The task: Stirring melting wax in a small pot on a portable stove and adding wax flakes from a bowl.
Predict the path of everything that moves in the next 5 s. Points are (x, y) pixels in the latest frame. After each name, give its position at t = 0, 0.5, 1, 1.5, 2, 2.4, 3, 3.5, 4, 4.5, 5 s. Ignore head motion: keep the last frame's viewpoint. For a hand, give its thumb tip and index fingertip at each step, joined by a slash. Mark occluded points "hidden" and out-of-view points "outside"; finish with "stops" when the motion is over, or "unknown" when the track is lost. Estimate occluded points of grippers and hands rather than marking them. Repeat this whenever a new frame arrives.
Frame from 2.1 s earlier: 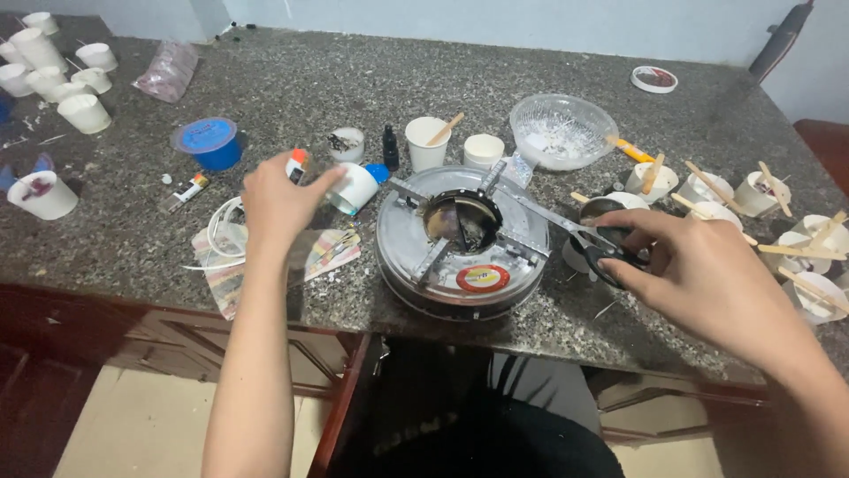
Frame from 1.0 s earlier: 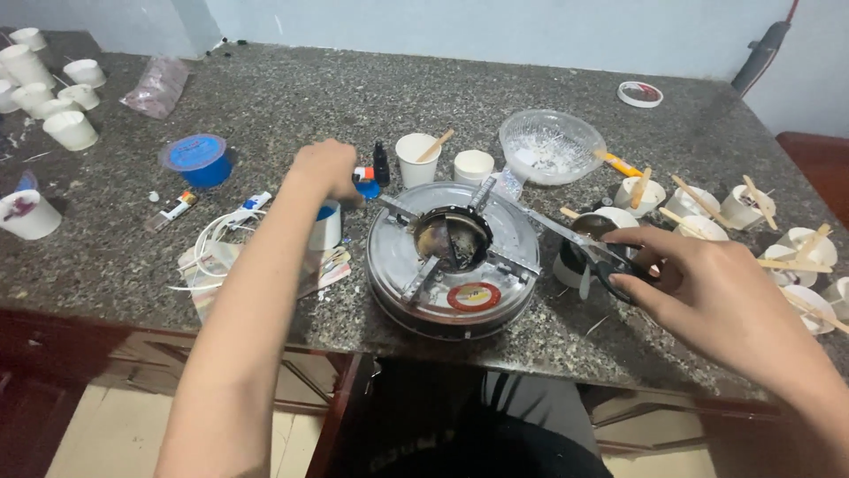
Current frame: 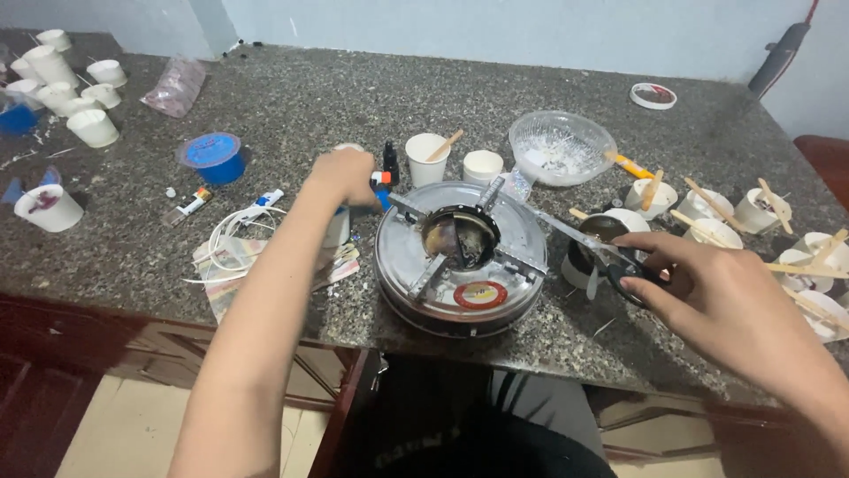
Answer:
lighter with orange top: (377, 179) (290, 174) (276, 270) (237, 188) (298, 199) (293, 190) (367, 188) (372, 187) (372, 193) (358, 189) (347, 184)
black-handled scissors: (597, 250) (588, 255) (591, 250) (596, 236) (590, 214) (538, 219) (474, 199) (460, 190) (453, 199) (449, 196) (446, 192)
paper cup with blue gel: (338, 227) (338, 227) (338, 227) (338, 227) (329, 214) (330, 192) (407, 188) (405, 186) (408, 194) (399, 190) (385, 183)
blue gel fuel chunk: (383, 199) (331, 214) (331, 214) (331, 214) (334, 212) (338, 188) hidden hidden hidden hidden hidden
left hand: (381, 210)/(362, 186) (325, 204)/(288, 207) (299, 269)/(286, 276) (305, 184)/(273, 174) (360, 225)/(303, 201) (353, 210)/(305, 187) (426, 207)/(388, 163) (420, 215)/(382, 173) (424, 212)/(379, 184) (409, 208)/(364, 187) (405, 204)/(358, 184)
right hand: (626, 287)/(617, 242) (618, 290)/(607, 250) (620, 289)/(609, 249) (619, 274)/(613, 231) (609, 251)/(608, 211) (554, 250)/(548, 208) (488, 237)/(500, 189) (466, 214)/(479, 176) (457, 216)/(461, 187) (460, 217)/(459, 192) (460, 216)/(454, 181)

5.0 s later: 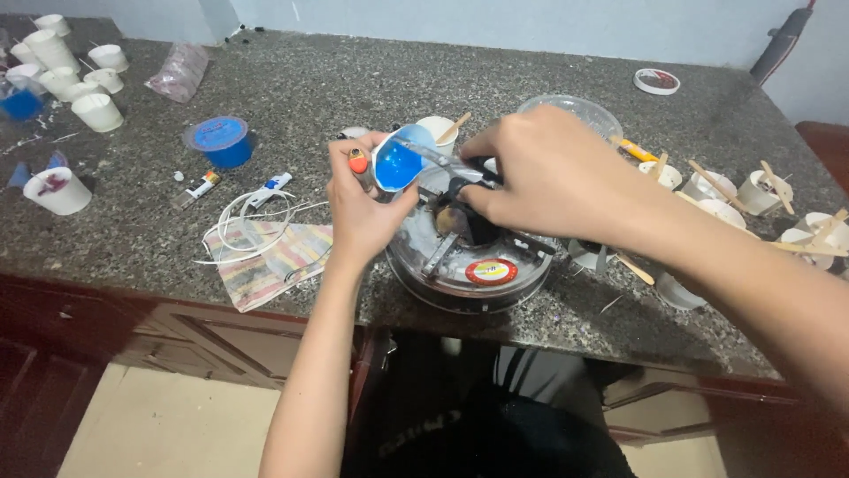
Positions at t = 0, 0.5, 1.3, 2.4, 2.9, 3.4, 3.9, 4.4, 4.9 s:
lighter with orange top: (359, 165) (372, 170) (362, 162) (350, 155) (321, 189) (321, 183) (337, 175) (347, 181) (358, 148)
black-handled scissors: (459, 170) (473, 166) (458, 184) (438, 190) (495, 161) (536, 182) (552, 189) (567, 175) (559, 177)
paper cup with blue gel: (399, 161) (407, 164) (403, 160) (390, 152) (350, 186) (349, 189) (377, 196) (366, 199) (343, 191)
blue gel fuel chunk: hidden hidden hidden (396, 142) (443, 90) (483, 123) (495, 125) (511, 111) (506, 120)
left hand: (417, 185)/(371, 164) (415, 189)/(378, 160) (420, 189)/(373, 161) (407, 177)/(359, 151) (371, 198)/(332, 194) (367, 178)/(332, 202) (373, 158)/(358, 182) (369, 194)/(346, 187) (374, 167)/(357, 166)
right hand: (474, 193)/(467, 160) (495, 192)/(508, 166) (484, 216)/(487, 190) (447, 223)/(461, 194) (502, 198)/(510, 164) (552, 224)/(556, 191) (565, 227)/(567, 191) (583, 214)/(586, 175) (576, 220)/(580, 181)

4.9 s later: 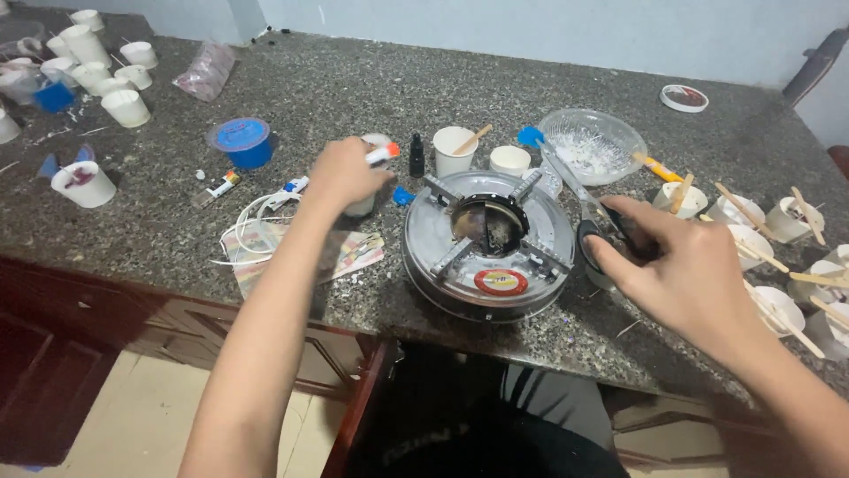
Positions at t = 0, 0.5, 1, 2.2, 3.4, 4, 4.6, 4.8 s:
lighter with orange top: (378, 155) (415, 177) (413, 176) (310, 232) (442, 177) (429, 176) (386, 172) (389, 172)
black-handled scissors: (582, 198) (592, 202) (595, 203) (602, 218) (576, 192) (538, 195) (559, 224) (565, 224)
blue gel fuel chunk: (531, 137) (539, 143) (539, 141) (547, 151) (503, 136) (470, 147) (506, 227) (504, 224)
left hand: (393, 176)/(376, 173) (396, 187)/(393, 175) (396, 187)/(390, 168) (341, 243)/(294, 252) (434, 144)/(431, 200) (426, 136)/(429, 200) (369, 121)/(386, 199) (373, 122)/(382, 201)
right hand: (598, 243)/(604, 203) (607, 250)/(612, 209) (608, 251)/(614, 212) (616, 266)/(622, 226) (593, 231)/(594, 184) (558, 232)/(560, 184) (589, 248)/(602, 230) (589, 243)/(599, 220)

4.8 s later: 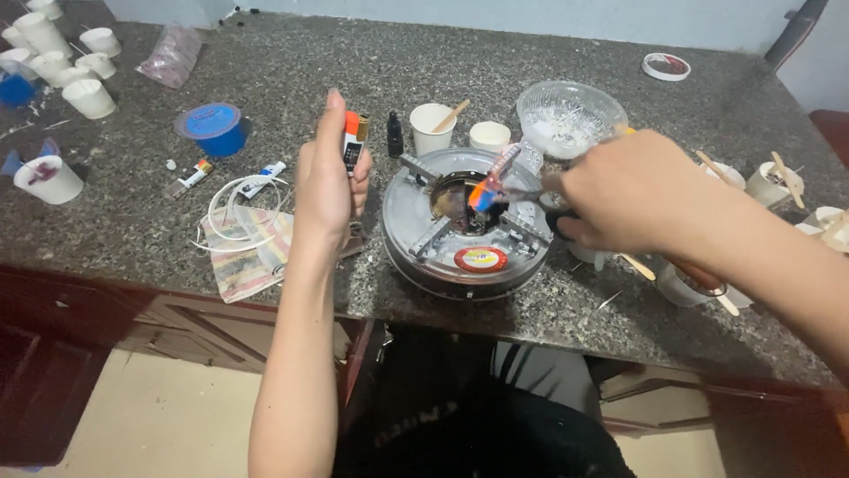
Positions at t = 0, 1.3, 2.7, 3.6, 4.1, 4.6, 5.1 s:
lighter with orange top: (353, 146) (423, 163) (323, 218) stops
black-handled scissors: (543, 197) (456, 191) (309, 241) stops
small pot with wooden handle: hidden (612, 217) (612, 217) (504, 155) (489, 182) (475, 195) (478, 194)
small metal spoon: hidden (599, 251) (599, 251) (478, 188) (459, 167) (436, 178) (445, 180)
blue gel fuel chunk: (484, 200) hidden (487, 223) stops
left hand: (336, 95)/(352, 179) (459, 166)/(470, 186) (335, 166)/(276, 111) (499, 220)/(497, 173) (446, 141)/(466, 139) (431, 145)/(445, 173) (455, 148)/(460, 176)
right hand: (568, 214)/(579, 191) (443, 224)/(470, 230) (656, 263)/(674, 255) (564, 193)/(568, 188) (549, 213)/(547, 202) (545, 217)/(541, 215) (523, 245)/(537, 240)

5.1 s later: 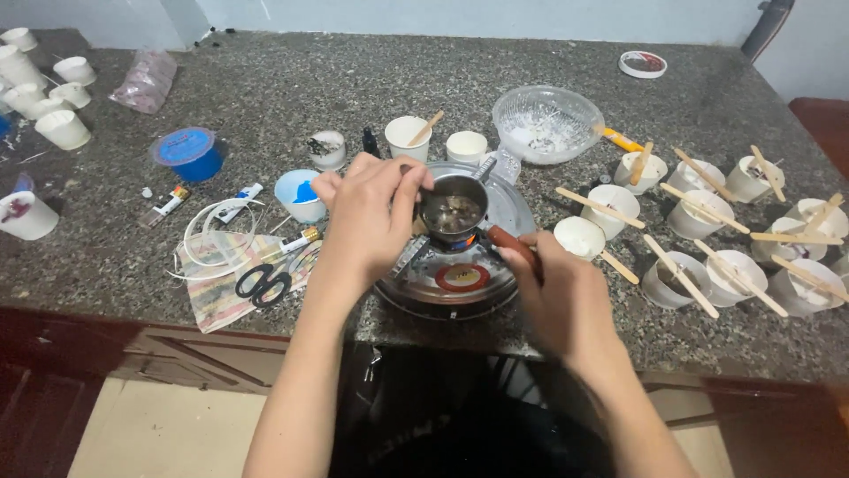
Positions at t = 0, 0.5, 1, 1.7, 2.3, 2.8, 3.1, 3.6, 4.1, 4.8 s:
small pot with wooden handle: (454, 207) (455, 225) stops
small metal spoon: (419, 195) (436, 210) (451, 224) (447, 220) (449, 218) (444, 219) (450, 219) stops
left hand: (420, 166)/(430, 192) (436, 182)/(449, 205) (444, 195)/(455, 230) (436, 196)/(448, 231) (440, 193)/(448, 219) (439, 191)/(440, 214) (445, 192)/(449, 215) (451, 198)/(456, 219) (461, 207)/(463, 225) (452, 200)/(447, 226)
right hand: (502, 256)/(517, 250) (493, 283)/(515, 273) (501, 285)/(533, 281) (525, 291)/(521, 265) (524, 290)/(516, 260) (515, 283)/(515, 257) (516, 283)/(518, 258) (512, 283)/(513, 257) (518, 286)/(520, 262) (518, 284)/(519, 261)

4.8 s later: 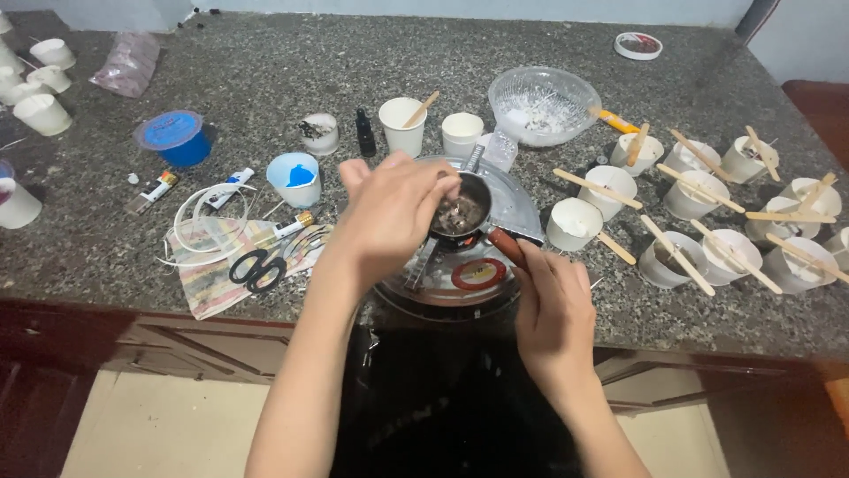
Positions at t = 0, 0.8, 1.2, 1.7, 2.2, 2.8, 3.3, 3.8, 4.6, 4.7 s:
small pot with wooden handle: (459, 204) (461, 204) (465, 204) (463, 204) (463, 204) (457, 198) (464, 188) (460, 194) (462, 204) (463, 206)
small metal spoon: (452, 204) hidden hidden hidden hidden (421, 175) (424, 159) (425, 183) (454, 199) (457, 200)
left hand: (453, 181)/(447, 208) (471, 193)/(463, 214) (476, 195)/(466, 221) (475, 195)/(470, 221) (465, 191)/(458, 214) (412, 147)/(422, 176) (371, 134)/(408, 148) (408, 143)/(423, 176) (451, 168)/(457, 198) (462, 170)/(466, 196)
right hand: (519, 266)/(520, 243) (518, 266)/(519, 240) (517, 265)/(518, 239) (518, 264)/(520, 240) (518, 265)/(520, 240) (526, 262)/(525, 238) (532, 253)/(530, 230) (520, 257)/(521, 236) (511, 269)/(530, 256) (511, 270)/(531, 257)

